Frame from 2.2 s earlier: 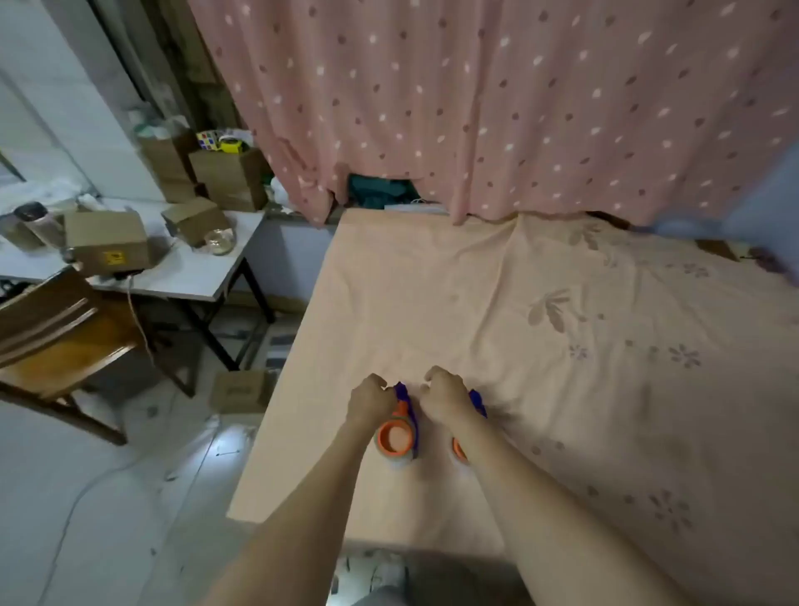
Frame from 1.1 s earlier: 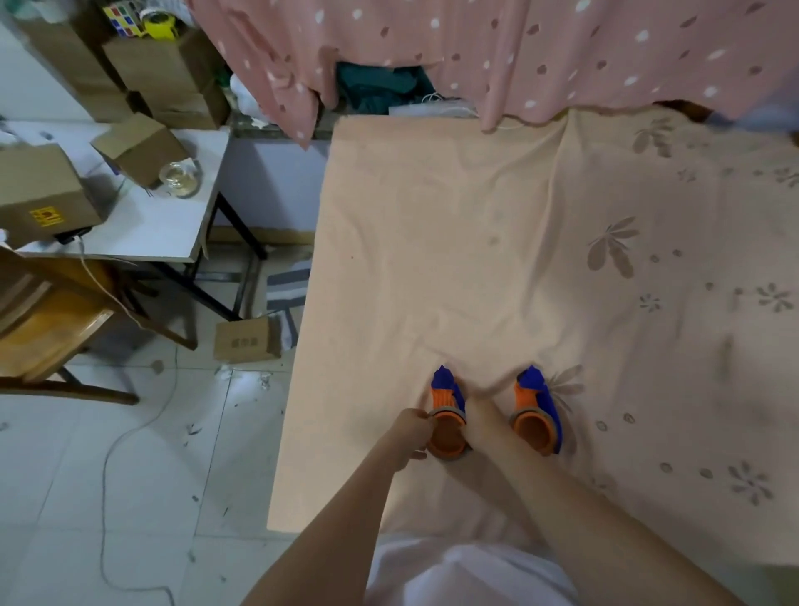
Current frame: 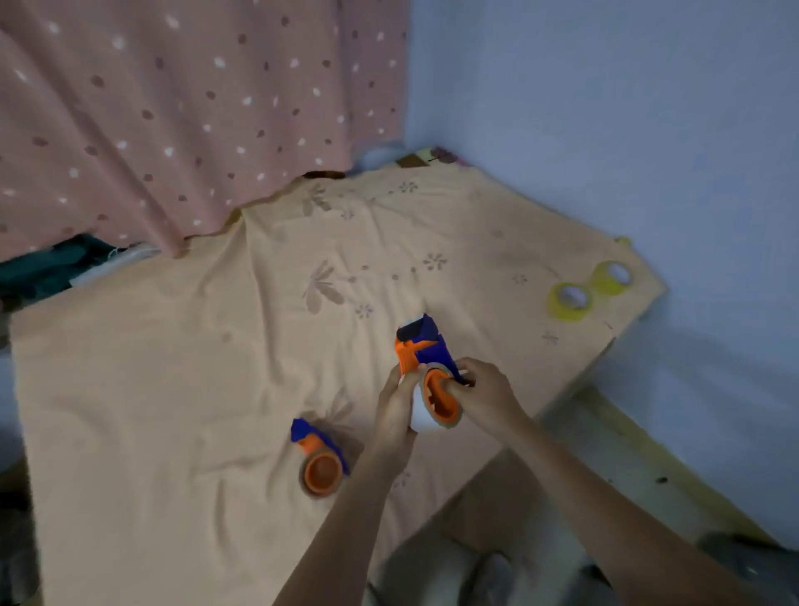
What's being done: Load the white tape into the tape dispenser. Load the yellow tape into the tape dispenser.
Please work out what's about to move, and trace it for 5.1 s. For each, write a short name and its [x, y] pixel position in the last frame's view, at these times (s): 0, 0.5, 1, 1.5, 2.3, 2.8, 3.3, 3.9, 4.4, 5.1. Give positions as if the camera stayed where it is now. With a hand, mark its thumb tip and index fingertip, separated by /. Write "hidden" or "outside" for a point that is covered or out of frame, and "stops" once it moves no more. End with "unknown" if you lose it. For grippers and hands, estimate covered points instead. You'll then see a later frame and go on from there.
orange and blue tape dispenser: [431, 370] [603, 328] [636, 268] [602, 223] [575, 206] [559, 211] [564, 202] [541, 211] [524, 237] [507, 267]
white tape roll with green core: [433, 399] [609, 355] [637, 288] [607, 239] [587, 219] [567, 224] [576, 216] [560, 219] [555, 185] [530, 267]
left hand: [429, 368]/[430, 365] [625, 323]/[595, 323] [651, 261]/[620, 263] [610, 220]/[584, 229] [577, 212]/[570, 215] [562, 216]/[554, 219] [561, 220]/[556, 217] [542, 223]/[542, 225] [519, 241]/[520, 236] [496, 273]/[500, 266]
right hand: [438, 376]/[444, 381] [609, 334]/[607, 342] [644, 269]/[640, 279] [614, 224]/[621, 233] [585, 200]/[582, 207] [570, 203]/[557, 208] [577, 209]/[560, 184] [574, 223]/[552, 188] [556, 204]/[544, 169] [534, 280]/[520, 254]

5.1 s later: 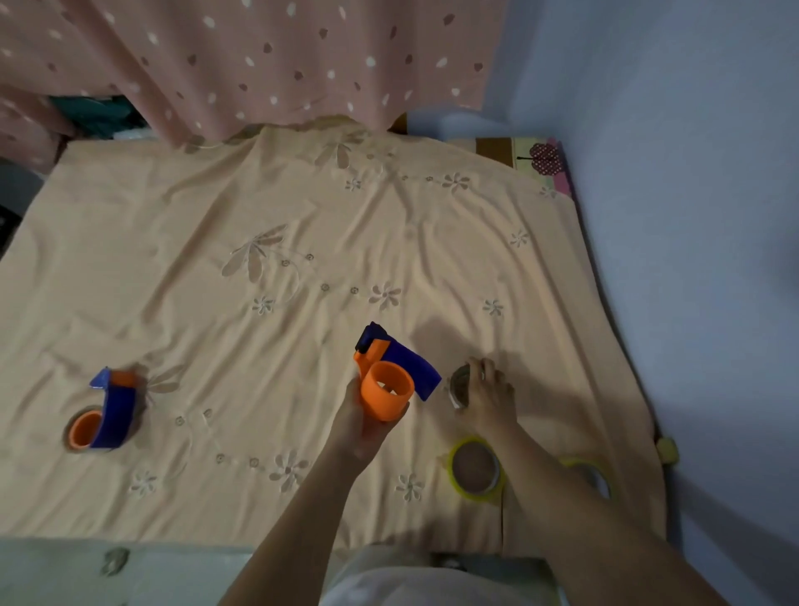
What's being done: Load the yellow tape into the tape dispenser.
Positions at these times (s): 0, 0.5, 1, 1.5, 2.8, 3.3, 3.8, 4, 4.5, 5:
orange and blue tape dispenser: [388, 374] [397, 392] [396, 402] [421, 360] [482, 322] [387, 375] [298, 400] [255, 391] [97, 390] [41, 434]
yellow tape roll: [474, 467] [474, 467] [469, 464] [473, 388] [461, 350] [383, 407] [299, 434] [252, 425] [91, 425] [32, 472]
left hand: [363, 372]/[387, 366] [379, 388]/[391, 382] [377, 398]/[387, 393] [399, 358]/[406, 333] [473, 371]/[483, 334] [376, 403]/[380, 394] [276, 437]/[292, 424] [223, 427]/[246, 414] [46, 420]/[85, 410] outside/[32, 451]
right hand: [453, 406]/[470, 361] [450, 442]/[472, 395] [459, 497]/[469, 432] [472, 406]/[484, 351] [484, 346]/[472, 338] [405, 388]/[398, 378] [318, 414]/[307, 402] [267, 409]/[256, 397] [94, 412]/[88, 406] [45, 459]/[35, 468]

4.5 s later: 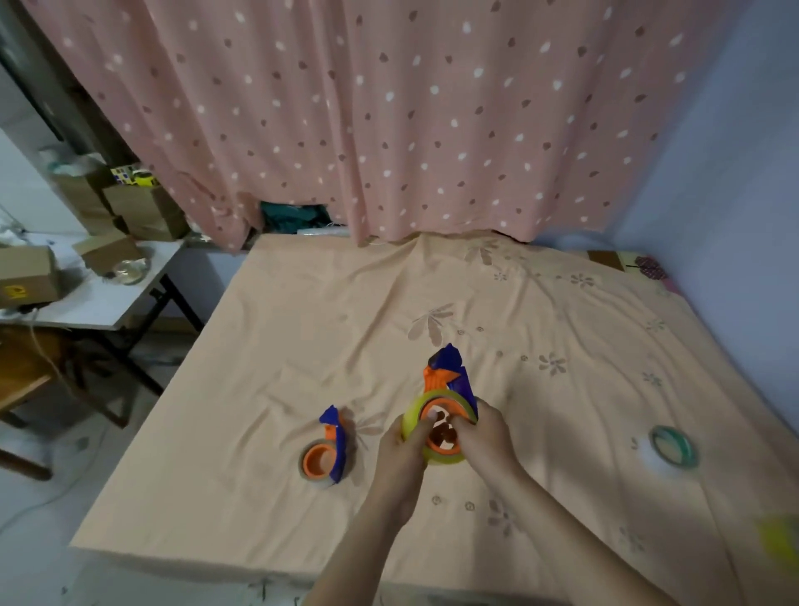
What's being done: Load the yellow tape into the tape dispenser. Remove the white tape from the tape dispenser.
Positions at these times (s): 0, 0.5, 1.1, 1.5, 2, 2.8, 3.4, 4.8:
orange and blue tape dispenser: [444, 399] [416, 427] [333, 443] [252, 422] [250, 425] [258, 428] [258, 428] hidden
orange and blue tape dispenser: [326, 447] [326, 447] [326, 447] [326, 447] [326, 447] [326, 447] [325, 447] [572, 540]
white tape roll: [318, 464] [318, 464] [318, 464] [318, 464] [318, 464] [318, 464] [317, 462] [547, 561]
yellow tape roll: [439, 426] [411, 459] [323, 474] [240, 447] [237, 442] [247, 441] [247, 441] hidden
left hand: [435, 412]/[436, 414] [406, 447]/[410, 440] [316, 461]/[326, 460] [226, 443]/[231, 452] [227, 436]/[232, 442] [220, 444]/[222, 442] [307, 456]/[315, 461] [566, 550]/[569, 546]
right hand: [453, 413]/[445, 409] [428, 445]/[420, 453] [340, 453]/[338, 465] [256, 435]/[270, 419] [248, 435]/[259, 430] [276, 422]/[291, 423] [323, 441]/[331, 440] [576, 560]/[575, 559]

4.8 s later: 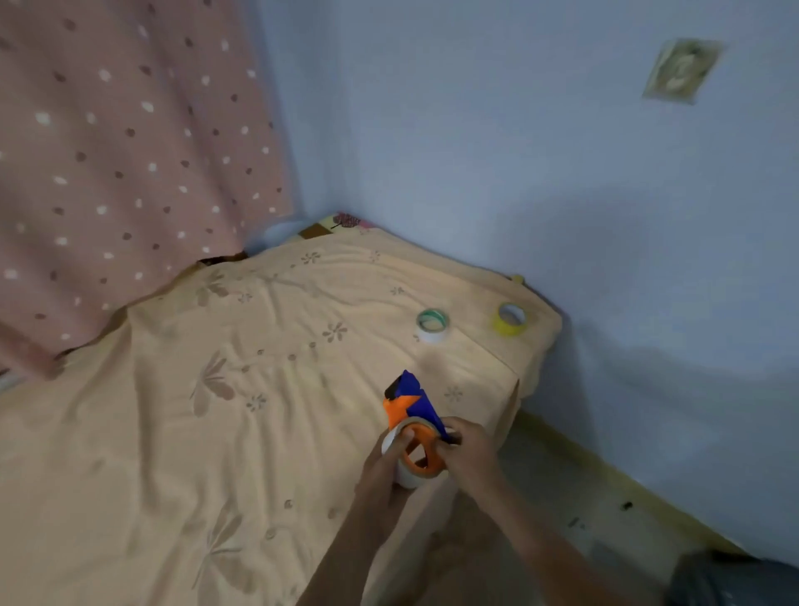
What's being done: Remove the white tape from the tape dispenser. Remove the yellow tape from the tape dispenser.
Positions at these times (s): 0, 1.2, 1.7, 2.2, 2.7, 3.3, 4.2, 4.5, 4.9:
orange and blue tape dispenser: [416, 425] [474, 281] [457, 254] [451, 247] [439, 249] [415, 279] [431, 281] [440, 282] [439, 258]
white tape roll: [413, 454] [476, 297] [463, 269] [455, 270] [446, 267] [451, 254] [463, 305] stops
yellow tape roll: [509, 319] [509, 319] [509, 319] [509, 319] [509, 319] [509, 319] [509, 319] [505, 319] [467, 260]
left hand: [415, 434]/[418, 430] [469, 286]/[468, 292] [455, 253]/[450, 268] [449, 260]/[451, 257] [436, 261]/[444, 257] [407, 280]/[408, 279] [420, 281]/[415, 286] [430, 279]/[423, 286] [432, 258]/[422, 258]
right hand: [424, 433]/[423, 433] [482, 276]/[479, 277] [465, 245]/[460, 248] [450, 233]/[441, 223] [454, 269]/[430, 242] [452, 261]/[447, 238] [480, 304]/[481, 284] [507, 327]/[495, 301] [469, 250]/[464, 249]

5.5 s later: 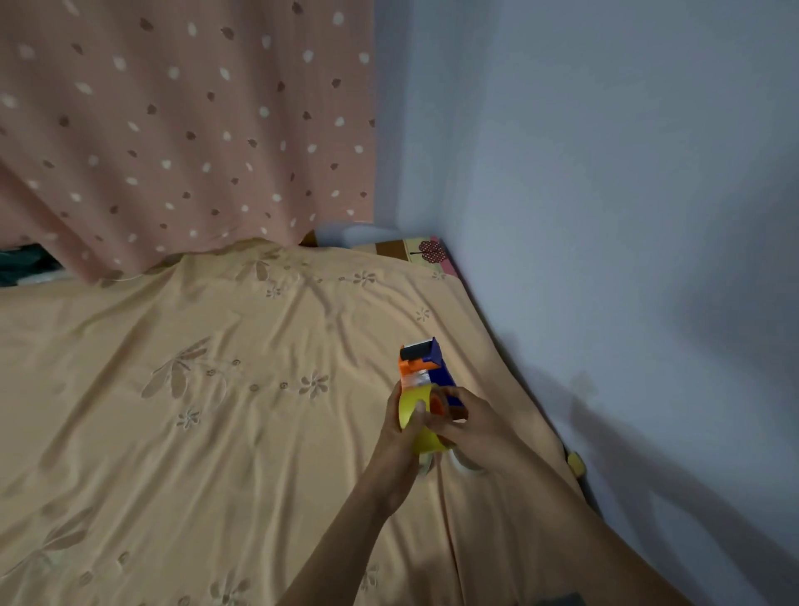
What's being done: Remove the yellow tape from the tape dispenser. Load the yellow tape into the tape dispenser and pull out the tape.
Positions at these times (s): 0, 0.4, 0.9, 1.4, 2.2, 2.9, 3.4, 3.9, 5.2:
orange and blue tape dispenser: [426, 381] [403, 393] [373, 432] [317, 522] outside outside outside outside outside
yellow tape roll: [423, 419] [393, 423] [368, 469] [319, 580] outside outside outside outside outside
left hand: [422, 397]/[419, 379] [395, 423]/[395, 402] [367, 458]/[372, 439] [315, 559]/[318, 547] outside outside outside outside outside
right hand: [421, 411]/[430, 391] [430, 385]/[445, 367] [385, 456]/[373, 446] [339, 549]/[325, 523] outside outside outside outside outside

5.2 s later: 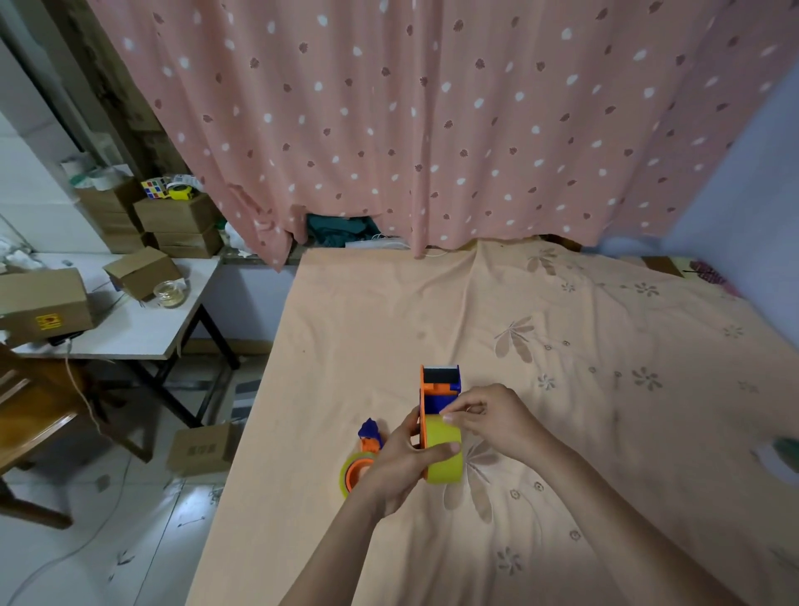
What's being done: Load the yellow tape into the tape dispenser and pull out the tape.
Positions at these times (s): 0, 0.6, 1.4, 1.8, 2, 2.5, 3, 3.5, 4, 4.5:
orange and blue tape dispenser: [438, 409] [439, 417] [435, 419] [436, 421] [436, 421] [443, 436] [445, 440] [441, 436] [443, 435] [445, 417]
yellow tape roll: [443, 449] [444, 457] [441, 459] [442, 463] [442, 462] [440, 476] [452, 480] [450, 476] [450, 474] [448, 457]
left hand: [462, 446]/[448, 405] [467, 458]/[451, 411] [466, 461]/[450, 413] [463, 461]/[447, 414] [462, 461]/[444, 413] [460, 453]/[445, 430] [466, 460]/[445, 437] [462, 462]/[440, 431] [464, 491]/[441, 428] [462, 435]/[442, 411]
right hand: [442, 417]/[441, 417] [449, 425]/[449, 431] [456, 417]/[450, 416] [458, 423]/[442, 432] [450, 425]/[439, 426] [456, 433]/[437, 439] [461, 437]/[454, 448] [461, 431]/[449, 441] [475, 414]/[458, 417] [469, 393]/[461, 400]

